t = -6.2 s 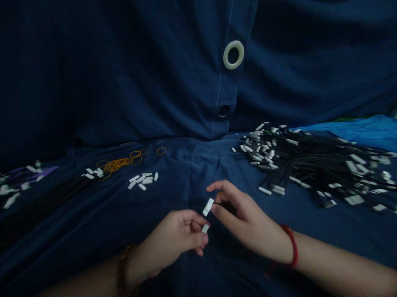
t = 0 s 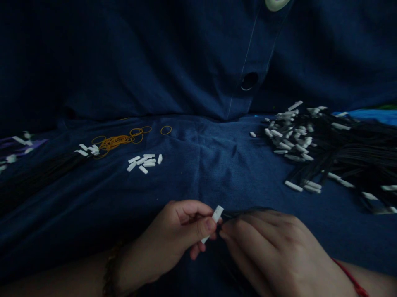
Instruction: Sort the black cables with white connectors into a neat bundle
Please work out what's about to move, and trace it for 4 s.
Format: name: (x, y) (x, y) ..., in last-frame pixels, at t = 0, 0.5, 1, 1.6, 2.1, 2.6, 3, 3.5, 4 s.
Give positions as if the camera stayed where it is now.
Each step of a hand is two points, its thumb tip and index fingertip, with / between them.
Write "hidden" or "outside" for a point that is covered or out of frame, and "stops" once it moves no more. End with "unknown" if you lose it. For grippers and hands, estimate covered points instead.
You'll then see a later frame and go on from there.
bunch of black cables with white connectors: (226, 221) (239, 222) (241, 223) (235, 217) (239, 223) (235, 217) (226, 225) stops
left hand: (221, 218)/(219, 229) (214, 211)/(214, 218) (216, 215)/(215, 223) (214, 215)/(215, 222) (212, 209)/(213, 215) (213, 210)/(215, 218) (217, 218)/(220, 230) (220, 218)/(220, 229) (221, 220)/(217, 231)
right hand: (234, 235)/(232, 252) (293, 276)/(260, 256) (263, 263)/(248, 280) (239, 249)/(229, 260) unknown

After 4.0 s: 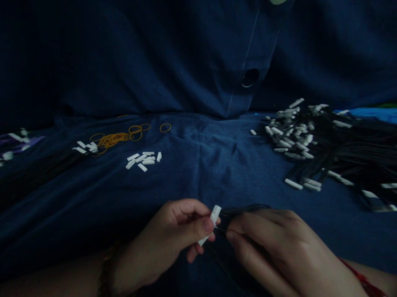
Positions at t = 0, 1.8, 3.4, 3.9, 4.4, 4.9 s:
bunch of black cables with white connectors: (226, 221) (241, 223) (239, 220) (245, 231) (243, 229) (223, 218)
left hand: (221, 218)/(216, 228) (212, 208)/(211, 218) (216, 215)/(214, 225) (212, 211)/(214, 217) (212, 211)/(213, 218) (214, 210)/(212, 227)
right hand: (236, 232)/(233, 253) (272, 280)/outside unknown

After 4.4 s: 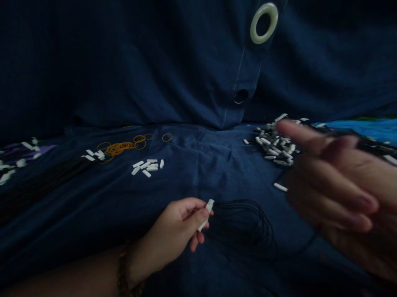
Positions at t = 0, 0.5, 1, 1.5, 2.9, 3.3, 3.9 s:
bunch of black cables with white connectors: (237, 224) (219, 215) (220, 214) (220, 215) (233, 219) (231, 215) (228, 213)

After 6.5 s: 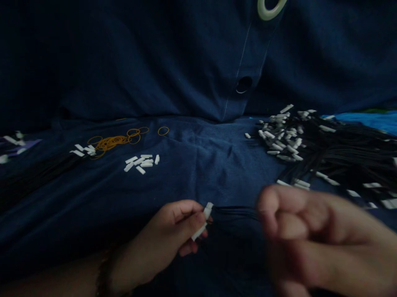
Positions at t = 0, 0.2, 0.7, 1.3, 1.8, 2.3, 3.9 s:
bunch of black cables with white connectors: (231, 221) (219, 234) (221, 229) (221, 227) (223, 225) (222, 221) (229, 220)
left hand: (210, 214)/(210, 226) (215, 224)/(214, 239) (213, 219)/(216, 231) (215, 221)/(212, 237) (214, 222)/(210, 237) (213, 223)/(212, 236) (208, 213)/(206, 226)
right hand: (251, 233)/(247, 235) (220, 244)/(225, 260) (225, 242)/(228, 260) (231, 236)/(231, 255) (235, 235)/(227, 248) (232, 230)/(222, 244) (248, 261)/(231, 274)

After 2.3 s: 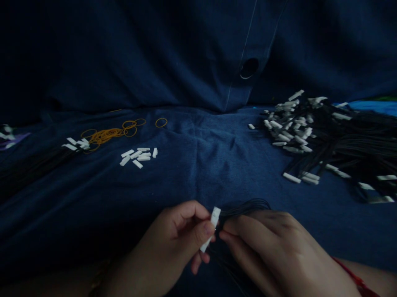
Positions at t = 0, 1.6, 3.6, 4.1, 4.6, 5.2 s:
bunch of black cables with white connectors: (226, 219) (233, 217) (236, 222) (225, 224) (225, 219) (227, 216)
left hand: (216, 220)/(214, 234) (210, 210)/(208, 223) (210, 210)/(208, 223) (216, 218)/(215, 237) (216, 216)/(211, 234) (216, 219)/(212, 234)
right hand: (237, 230)/(225, 243) (254, 262)/(235, 275) unknown

